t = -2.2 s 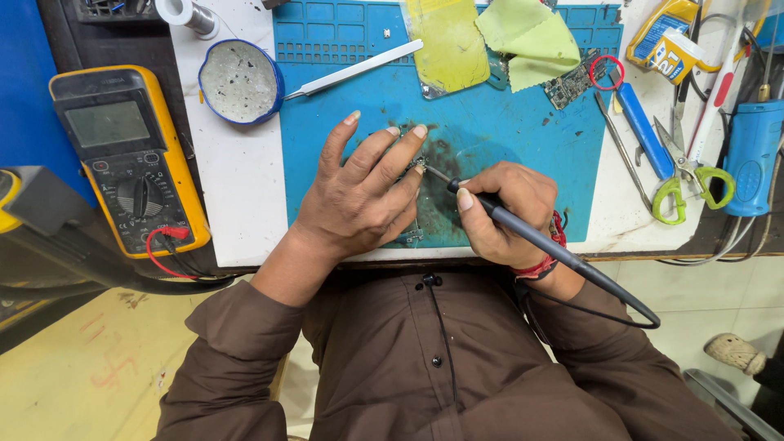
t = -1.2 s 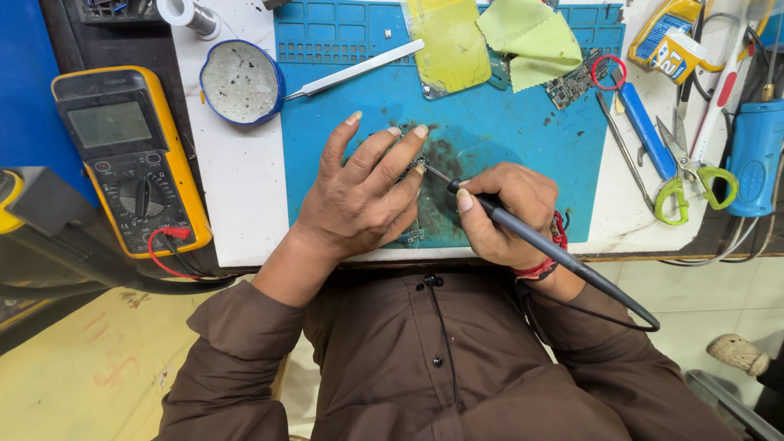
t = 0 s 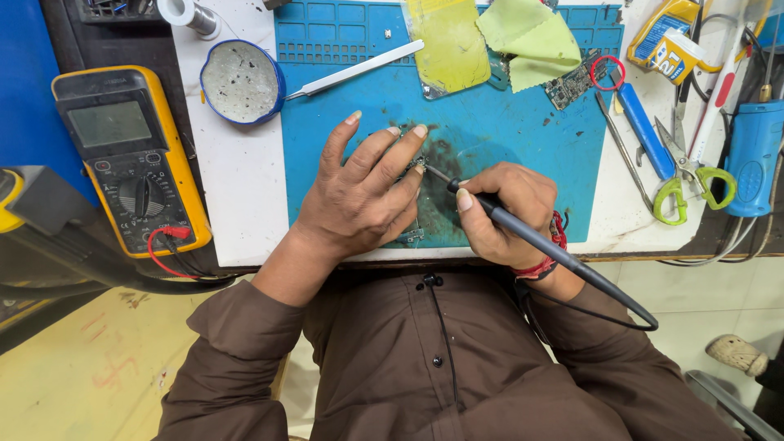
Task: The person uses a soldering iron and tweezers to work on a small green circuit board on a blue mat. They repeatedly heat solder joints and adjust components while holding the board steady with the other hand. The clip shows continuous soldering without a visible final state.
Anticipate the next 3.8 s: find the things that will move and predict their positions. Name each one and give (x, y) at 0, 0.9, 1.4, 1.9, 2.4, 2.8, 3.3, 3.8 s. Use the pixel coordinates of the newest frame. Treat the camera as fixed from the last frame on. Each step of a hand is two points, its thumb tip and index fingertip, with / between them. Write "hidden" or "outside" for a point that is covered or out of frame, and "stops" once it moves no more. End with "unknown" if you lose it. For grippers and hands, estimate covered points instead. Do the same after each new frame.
soldering iron with dark grey handle: (506, 220) (506, 222) (504, 221) (504, 220) (518, 209) (530, 204) (525, 229) (518, 227)
left hand: (415, 190)/(414, 174) (415, 192)/(414, 174) (415, 191)/(414, 174) (415, 190)/(413, 174) (409, 184)/(404, 162) (396, 179)/(398, 145) (421, 197)/(421, 174) (422, 197)/(422, 177)
right hand: (461, 189)/(472, 189) (460, 190)/(472, 191) (460, 189)/(471, 190) (459, 189)/(470, 190) (477, 175)/(492, 162) (486, 177)/(494, 161) (480, 195)/(491, 199) (474, 191)/(482, 195)

